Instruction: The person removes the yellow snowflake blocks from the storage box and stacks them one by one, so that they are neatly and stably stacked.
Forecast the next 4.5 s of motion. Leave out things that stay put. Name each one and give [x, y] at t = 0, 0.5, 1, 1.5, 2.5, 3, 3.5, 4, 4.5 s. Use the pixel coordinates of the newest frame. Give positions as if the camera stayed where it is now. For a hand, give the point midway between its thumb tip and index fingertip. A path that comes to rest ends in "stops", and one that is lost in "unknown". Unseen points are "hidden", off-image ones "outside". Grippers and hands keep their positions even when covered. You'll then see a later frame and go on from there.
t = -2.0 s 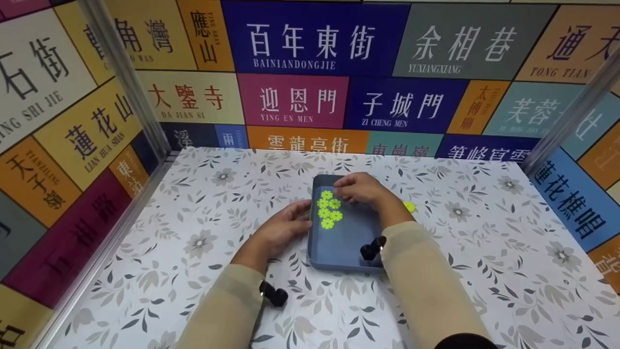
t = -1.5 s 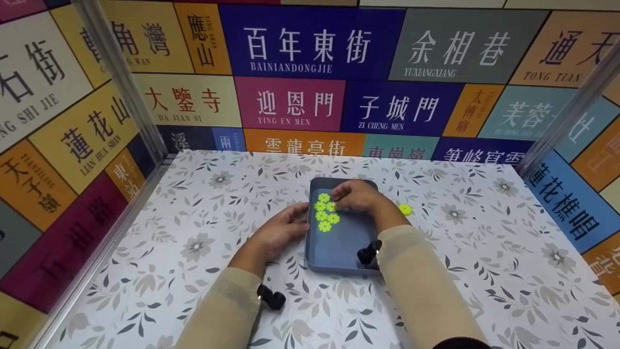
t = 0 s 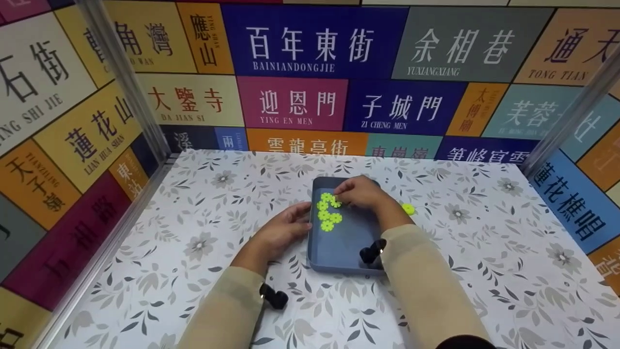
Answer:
yellow snowflake block: [335, 202] [336, 192] [367, 181] [397, 192] [409, 207] stops
right hand: [342, 192] [344, 183] [375, 174] [405, 183] [419, 197] [419, 198] [417, 186] [396, 181] [367, 180]

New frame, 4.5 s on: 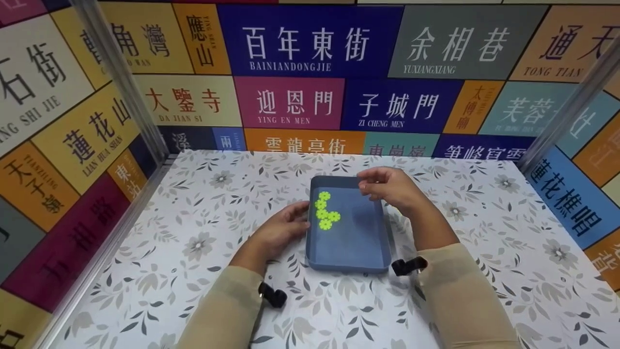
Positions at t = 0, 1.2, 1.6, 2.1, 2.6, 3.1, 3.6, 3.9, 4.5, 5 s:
yellow snowflake block: [334, 216] [334, 216] [333, 216] [334, 215] [334, 213] [333, 212] [334, 197] [340, 186] [373, 181] [396, 187]
right hand: [364, 178] [340, 204] [341, 211] [342, 212] [340, 211] [340, 206] [342, 189] [347, 180] [380, 177] [403, 181]

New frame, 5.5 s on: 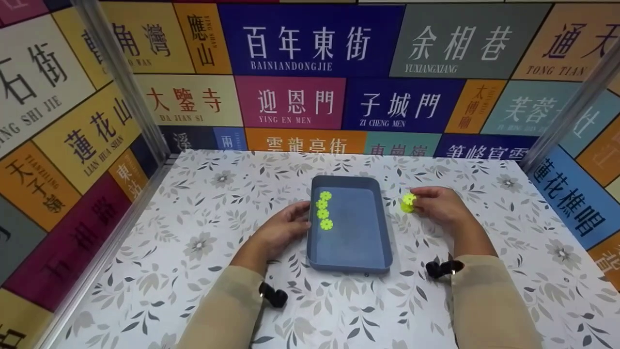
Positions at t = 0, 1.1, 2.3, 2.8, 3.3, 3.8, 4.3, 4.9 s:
right hand: [417, 192] [419, 192] [352, 174] [332, 175] [333, 185] [334, 189] stops

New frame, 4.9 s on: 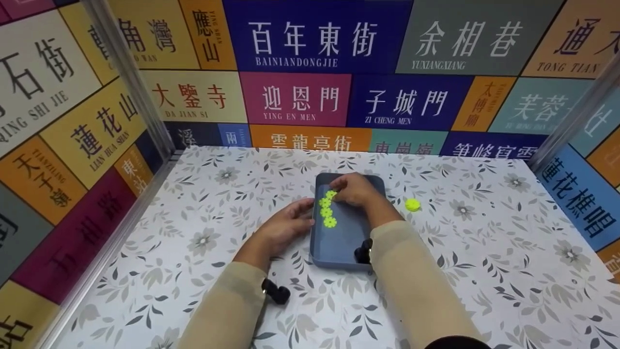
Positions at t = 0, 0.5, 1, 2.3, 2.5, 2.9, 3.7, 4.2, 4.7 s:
yellow snowflake block: [331, 195] [333, 194] [333, 193] [344, 169] [363, 169] [399, 182] [417, 199] [413, 202] [413, 204]
right hand: [338, 189] [338, 190] [338, 189] [349, 167] [367, 167] [402, 180] [420, 195] [418, 196] [419, 178]

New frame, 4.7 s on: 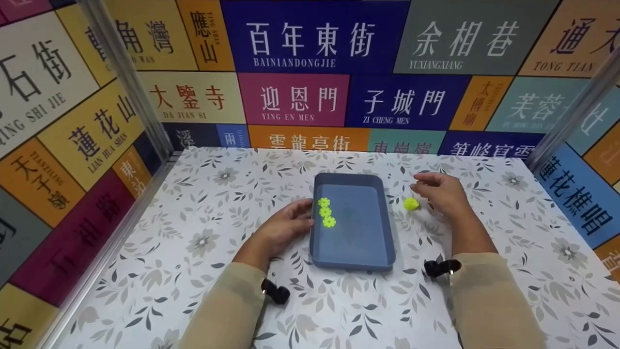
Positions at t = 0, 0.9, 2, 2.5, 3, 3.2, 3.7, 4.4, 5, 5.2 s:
yellow snowflake block: [324, 203] [324, 203] [324, 203] [324, 203] [324, 203] [324, 202] [326, 200] [327, 197] [327, 194] [327, 190]
right hand: [417, 177] [349, 168] [332, 187] [332, 191] [332, 195] [332, 196] [333, 196] [333, 193] [332, 191] [333, 187]

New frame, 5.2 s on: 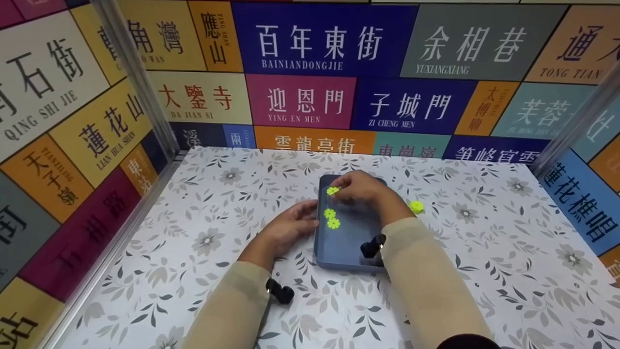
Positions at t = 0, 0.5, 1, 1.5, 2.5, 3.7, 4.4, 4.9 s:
yellow snowflake block: [332, 191] [364, 176] [403, 186] [417, 189] [417, 204] hidden hidden [417, 204]
right hand: [337, 189] [368, 174] [404, 183] [419, 186] [421, 200] [360, 176] [350, 177] [335, 190]

